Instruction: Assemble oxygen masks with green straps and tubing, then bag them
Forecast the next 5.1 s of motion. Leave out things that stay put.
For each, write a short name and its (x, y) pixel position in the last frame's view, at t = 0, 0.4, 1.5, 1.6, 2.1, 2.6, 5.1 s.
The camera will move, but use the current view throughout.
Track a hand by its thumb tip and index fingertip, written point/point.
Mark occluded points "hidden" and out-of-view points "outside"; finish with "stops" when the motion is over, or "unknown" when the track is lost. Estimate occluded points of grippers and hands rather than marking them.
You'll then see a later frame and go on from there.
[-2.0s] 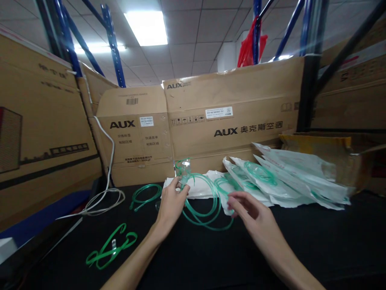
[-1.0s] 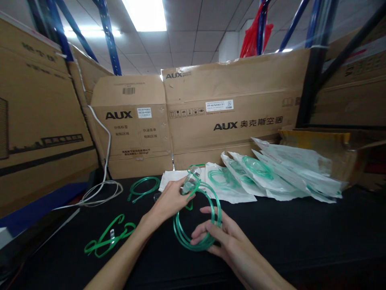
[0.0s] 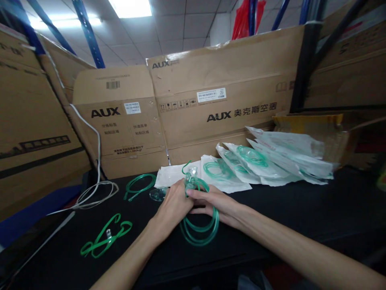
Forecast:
oxygen mask with green strap and coiled tubing: (198, 206) (202, 207) (237, 179) (230, 178) (226, 185) (232, 192) (269, 274)
white packaging pouch: (179, 175) (179, 175) (179, 175) (179, 175) (178, 173) (179, 173) (203, 204)
left hand: (190, 192)/(196, 190) (200, 194)/(201, 190) (233, 188)/(241, 186) (233, 187)/(240, 186) (200, 184)/(200, 177) (196, 179)/(194, 175) (206, 233)/(209, 231)
right hand: (187, 192)/(184, 189) (193, 187)/(191, 184) (226, 165)/(226, 161) (221, 166)/(222, 163) (217, 175)/(219, 175) (221, 183)/(223, 180) outside/(252, 282)

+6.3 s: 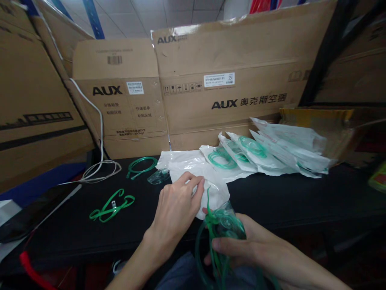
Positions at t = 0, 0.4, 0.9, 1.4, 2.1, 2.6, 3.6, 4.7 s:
oxygen mask with green strap and coiled tubing: (223, 238) (222, 230) (225, 230) (220, 229) (215, 229) (220, 228) (223, 232) (217, 217)
left hand: (201, 183)/(203, 183) (200, 187)/(207, 177) (201, 196)/(214, 204) (209, 193)/(216, 186) (209, 190)/(214, 190) (215, 197)/(220, 196) (220, 202)/(223, 201) (225, 206)/(227, 207)
right hand: (211, 239)/(209, 229) (215, 214)/(209, 195) (220, 207)/(227, 189) (214, 202)/(208, 190) (208, 197)/(206, 192) (220, 202)/(219, 194) (233, 237)/(225, 240) (227, 212)/(218, 212)

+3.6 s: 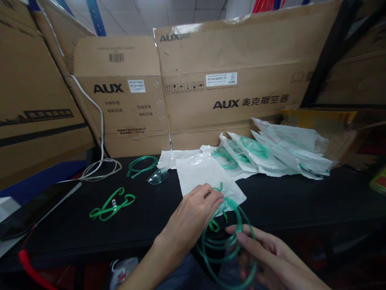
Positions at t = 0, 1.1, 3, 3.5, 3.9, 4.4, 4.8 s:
oxygen mask with green strap and coiled tubing: (226, 232) (220, 217) (206, 191) (230, 163) (242, 150) (249, 141) (247, 140)
white packaging pouch: (206, 180) (204, 186) (209, 197) (237, 170) (267, 130) (252, 147) (251, 146)
left hand: (222, 202)/(224, 201) (227, 207)/(229, 207) (221, 234)/(234, 227) unknown
right hand: (236, 237)/(226, 240) (230, 212)/(220, 212) (242, 219)/(217, 197) (271, 185)/(247, 169) (271, 139)/(263, 133) (258, 157)/(260, 145) (243, 163)/(240, 146)

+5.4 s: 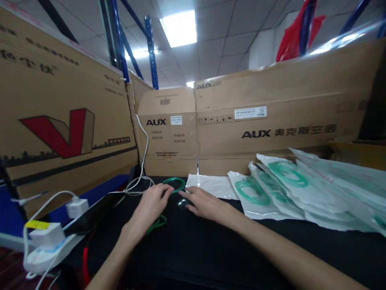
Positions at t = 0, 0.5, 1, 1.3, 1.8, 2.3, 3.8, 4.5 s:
clear green mask shell: (185, 203) (227, 239) (228, 244) (229, 254) (231, 255) (232, 253) (227, 250) (229, 244)
small metal nose clip: (150, 221) (150, 221) (177, 206) (213, 237) (211, 232) (213, 238) (217, 240) (214, 234)
left hand: (173, 190)/(175, 192) (150, 218)/(151, 218) (174, 208)/(175, 202) (212, 232)/(216, 232) (207, 228)/(208, 232) (209, 236)/(213, 230) (212, 238)/(214, 244) (210, 237)/(213, 243)
right hand: (188, 206)/(179, 194) (231, 250)/(219, 224) (235, 257)/(222, 230) (234, 270)/(225, 244) (236, 265)/(225, 243) (236, 264)/(225, 241) (225, 256)/(221, 245) (226, 247)/(223, 237)

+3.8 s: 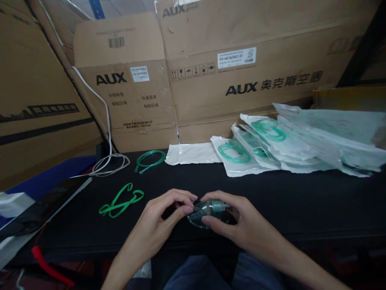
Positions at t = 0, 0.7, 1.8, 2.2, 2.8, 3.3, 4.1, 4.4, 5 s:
clear green mask shell: (206, 213) (208, 207) (211, 207) (209, 208) (208, 209) (208, 208) (197, 200) (189, 199) (187, 198)
small metal nose clip: (194, 208) (192, 202) (197, 207) hidden hidden hidden (187, 188) (182, 186) (186, 191)
left hand: (189, 206)/(192, 212) (187, 205)/(191, 211) (194, 209)/(195, 206) (193, 210)/(193, 203) (195, 212)/(194, 204) (193, 210)/(195, 204) (185, 193)/(187, 197) (179, 187)/(179, 180) (180, 192)/(182, 184)
right hand: (203, 220)/(199, 211) (205, 211)/(203, 202) (205, 212)/(204, 202) (206, 217)/(203, 203) (204, 218)/(200, 203) (205, 219)/(200, 203) (201, 195)/(196, 176) (183, 205)/(181, 191) (190, 194)/(184, 194)

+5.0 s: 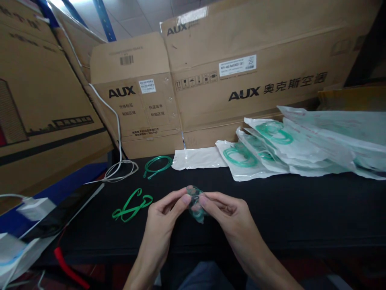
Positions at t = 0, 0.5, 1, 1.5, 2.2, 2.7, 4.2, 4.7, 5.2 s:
clear green mask shell: (195, 202) (197, 203) (196, 204) (195, 204) (196, 207) (196, 212) (197, 212) (202, 222) (196, 209)
small metal nose clip: (194, 196) (197, 198) (198, 201) (196, 202) (196, 205) (192, 210) (195, 211) (193, 217) (189, 201)
left hand: (189, 197)/(190, 189) (191, 200)/(188, 196) (194, 203)/(189, 201) (191, 204)/(187, 202) (191, 208)/(188, 208) (190, 210)/(185, 212) (191, 211)/(180, 210) (189, 206)/(194, 199) (186, 205)/(186, 207)
right hand: (198, 198)/(192, 198) (199, 202)/(196, 194) (199, 204)/(192, 196) (198, 205)/(190, 203) (198, 208)/(191, 206) (197, 211)/(188, 210) (199, 212)/(192, 213) (202, 201)/(195, 218) (208, 197)/(197, 191)

